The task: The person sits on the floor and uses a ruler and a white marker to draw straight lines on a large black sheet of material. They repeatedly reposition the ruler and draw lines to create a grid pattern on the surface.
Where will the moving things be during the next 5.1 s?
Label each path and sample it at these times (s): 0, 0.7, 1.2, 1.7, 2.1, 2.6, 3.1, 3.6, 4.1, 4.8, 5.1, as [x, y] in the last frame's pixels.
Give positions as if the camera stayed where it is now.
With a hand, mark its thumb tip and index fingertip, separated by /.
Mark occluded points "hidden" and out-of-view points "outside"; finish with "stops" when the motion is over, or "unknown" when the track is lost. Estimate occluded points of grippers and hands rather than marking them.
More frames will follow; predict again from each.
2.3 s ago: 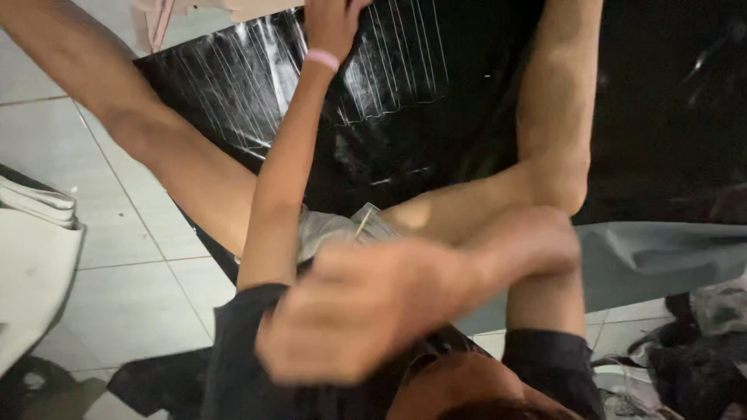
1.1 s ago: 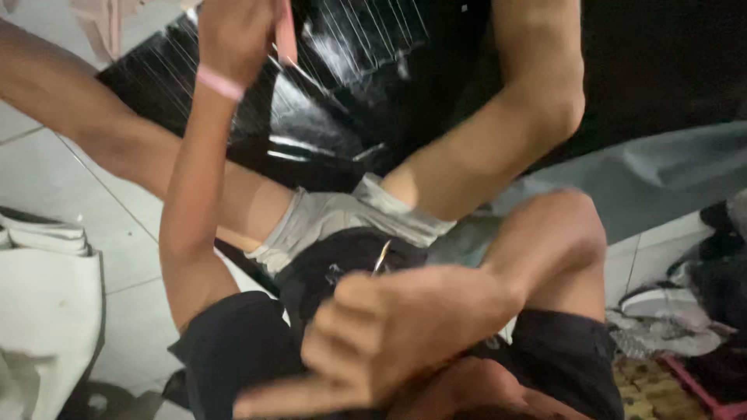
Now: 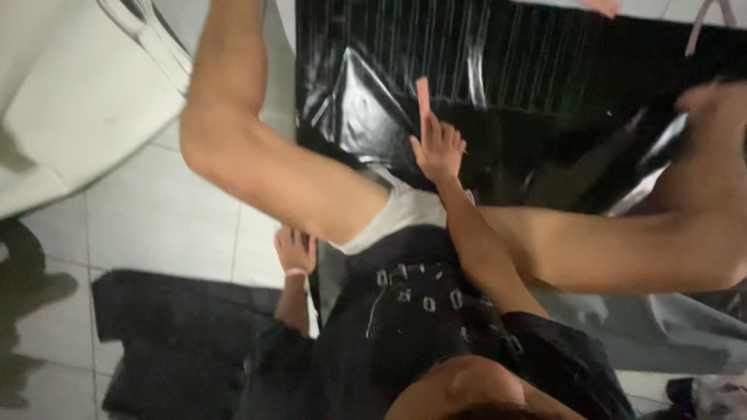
pink ruler strip: [425, 110] [461, 67] [387, 96] [373, 100] [370, 92] [366, 88] [365, 87] [365, 86] [368, 86] [372, 82] [375, 87]
thin white marker pen: [463, 150] [450, 139] [440, 131] [430, 124] [429, 117] [431, 114] [429, 114] [428, 114] hidden hidden hidden
left hand: [313, 234]/[299, 221] [300, 240]/[295, 236] [182, 178]/[178, 181] [360, 119]/[361, 75] [356, 125]/[362, 77] [358, 123]/[363, 73] [356, 123]/[363, 74] [357, 125]/[361, 75] [384, 112]/[383, 92] [381, 115]/[382, 99] [391, 105]/[387, 92]
right hand: [413, 139]/[432, 114] [446, 101]/[461, 85] [382, 126]/[406, 94] [373, 132]/[383, 91] [371, 129]/[379, 90] [366, 126]/[375, 88] [366, 126]/[374, 88] [366, 125]/[373, 87] [364, 98]/[359, 84] [369, 105]/[364, 100] [389, 41]/[385, 39]

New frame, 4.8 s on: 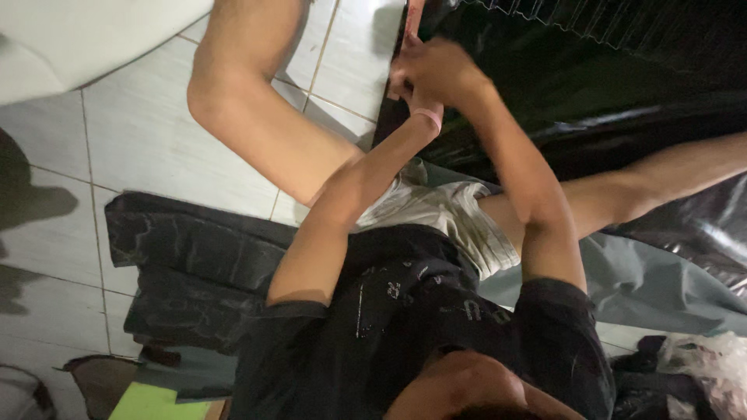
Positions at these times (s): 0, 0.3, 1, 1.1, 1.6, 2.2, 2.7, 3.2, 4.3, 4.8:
pink ruler strip: [409, 41] [412, 49] [418, 57] [415, 58] [412, 59] [412, 75] [448, 68] [425, 61] [419, 52] [424, 49]
thin white marker pen: hidden hidden hidden [414, 128] [420, 117] [451, 92] [499, 128] [491, 106] hidden hidden
left hand: [414, 84]/[418, 64] [429, 74]/[426, 57] [399, 87]/[418, 55] [397, 91]/[419, 53] [394, 93]/[417, 47] [413, 78]/[418, 35] [427, 118]/[431, 99] [406, 92]/[423, 42] [431, 80]/[432, 42] [422, 100]/[443, 73]
right hand: [410, 84]/[404, 76] [451, 5]/[446, 2] [430, 115]/[424, 106] [426, 134]/[417, 127] [436, 123]/[427, 116] [465, 107]/[459, 99] [445, 111]/[467, 85] [418, 108]/[435, 67] [462, 63]/[480, 42] [423, 99]/[412, 99]

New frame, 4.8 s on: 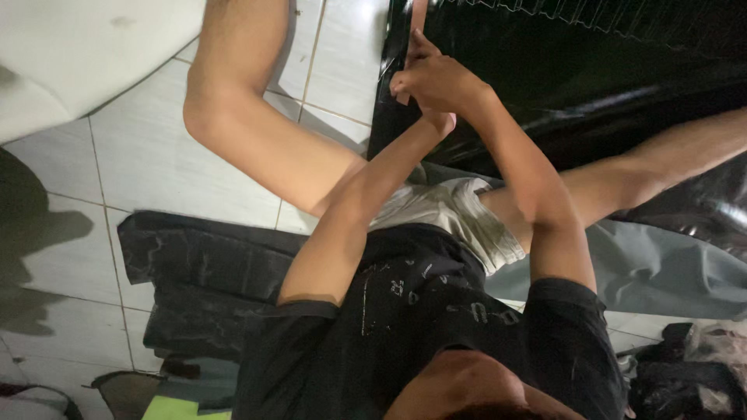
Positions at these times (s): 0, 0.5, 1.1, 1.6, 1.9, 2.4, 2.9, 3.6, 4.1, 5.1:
pink ruler strip: [414, 44] [416, 54] [417, 47] [415, 50] [411, 51] [421, 53] [427, 71] [419, 63] [418, 61] [424, 48]
thin white marker pen: hidden [430, 5] [424, 64] [420, 107] [427, 60] [490, 88] [493, 115] [488, 106] [490, 105] hidden
left hand: [417, 95]/[436, 66] [407, 85]/[429, 62] [399, 77]/[416, 45] [401, 79]/[414, 45] [397, 79]/[408, 46] [415, 42]/[405, 25] [410, 89]/[409, 58] [405, 102]/[416, 53] [405, 99]/[412, 56] [420, 87]/[431, 66]
right hand: [412, 93]/[401, 94] outside/[447, 0] [448, 66]/[434, 47] [436, 121]/[423, 113] [446, 75]/[435, 67] [510, 99]/[498, 98] [422, 119]/[437, 75] [407, 112]/[426, 73] [409, 111]/[428, 71] [434, 93]/[426, 92]

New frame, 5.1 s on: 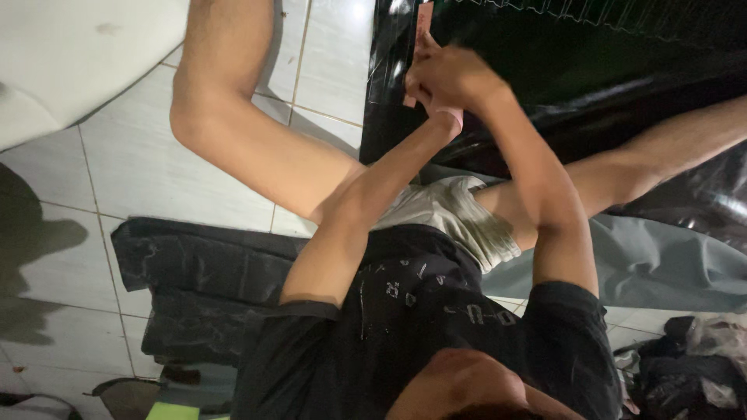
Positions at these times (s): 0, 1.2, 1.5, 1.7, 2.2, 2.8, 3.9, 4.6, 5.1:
pink ruler strip: [419, 49] [417, 56] [414, 58] [414, 57] [438, 49] [429, 62] [424, 49] [437, 66] [438, 59]
thin white marker pen: hidden [415, 113] [429, 84] [426, 72] [498, 67] [498, 106] hidden hidden [467, 23]
left hand: [414, 88]/[426, 68] [406, 83]/[420, 32] [406, 86]/[417, 32] [404, 92]/[416, 28] [439, 49]/[426, 47] [413, 98]/[424, 45] [436, 86]/[439, 63] [432, 100]/[449, 77] [445, 82]/[446, 65]
right hand: [430, 94]/[422, 93] [429, 127]/[420, 121] [451, 98]/[440, 89] [443, 80]/[434, 72] [519, 77]/[508, 74] [426, 116]/[436, 75] [470, 56]/[482, 37] [458, 64]/[448, 60] [484, 24]/[474, 21]

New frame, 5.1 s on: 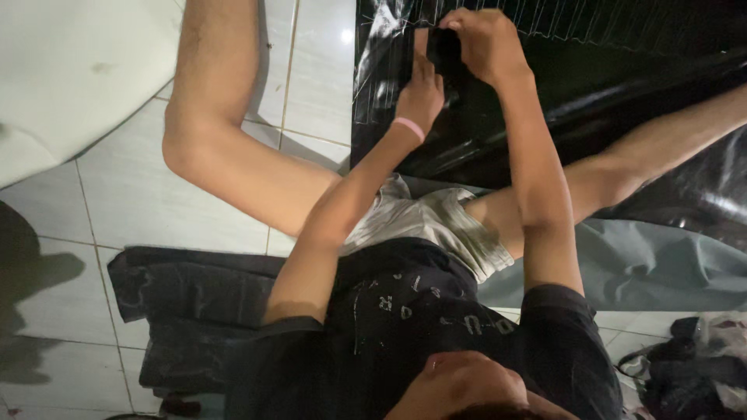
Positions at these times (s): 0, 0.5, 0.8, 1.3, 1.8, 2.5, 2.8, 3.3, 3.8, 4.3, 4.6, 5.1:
pink ruler strip: [419, 64] [415, 64] [414, 67] [411, 73] [429, 86] [413, 68] [413, 66] [414, 64] stops
thin white marker pen: [441, 27] [418, 122] [425, 121] [425, 82] [496, 125] [482, 101] [482, 99] [482, 98] [468, 72] [452, 43] [442, 24] [423, 119]
left hand: [428, 86]/[428, 69] [408, 102]/[414, 50] [406, 100]/[412, 43] [405, 104]/[410, 42] [427, 151]/[424, 127] [408, 106]/[409, 59] [407, 106]/[412, 62] [404, 92]/[409, 54] [441, 117]/[442, 93] [421, 95]/[432, 77] [426, 84]/[427, 69] [411, 88]/[420, 35]
right hand: [457, 27]/[447, 24] [432, 139]/[422, 128] [442, 129]/[430, 122] [441, 93]/[434, 84] [444, 116]/[455, 92] [407, 115]/[421, 69] [406, 114]/[421, 69] [411, 107]/[429, 64] [411, 108]/[412, 105] [448, 25]/[434, 23] [463, 23]/[450, 23] [439, 133]/[427, 123]

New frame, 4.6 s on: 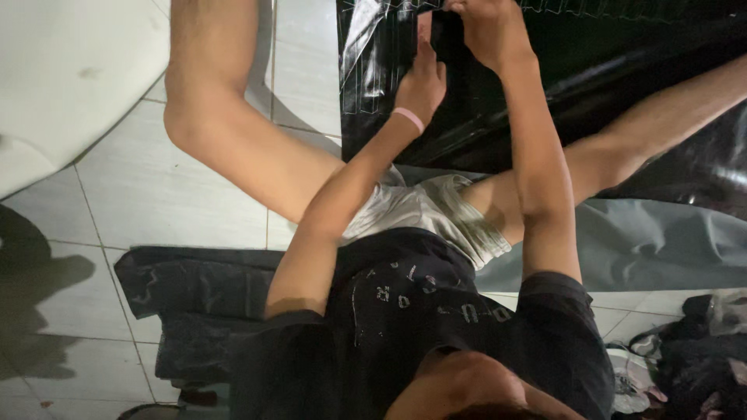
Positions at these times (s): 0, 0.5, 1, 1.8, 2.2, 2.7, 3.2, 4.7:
pink ruler strip: [423, 54] [420, 56] [416, 59] [413, 67] [437, 48] [424, 68] [422, 56] [433, 49]
thin white marker pen: [444, 9] [425, 110] [431, 69] [479, 87] [496, 103] [494, 100] [493, 88] hidden
left hand: [428, 73]/[429, 57] [412, 78]/[421, 22] [398, 58]/[416, 12] [422, 67]/[408, 14] [429, 94]/[436, 86] [414, 95]/[417, 49] [413, 93]/[419, 40] [438, 86]/[453, 69]
right hand: [466, 8]/[452, 9] [441, 125]/[429, 114] [448, 82]/[441, 77] [500, 94]/[488, 92] [515, 96]/[503, 98] [419, 111]/[433, 64] [412, 104]/[430, 58] [429, 98]/[426, 93]

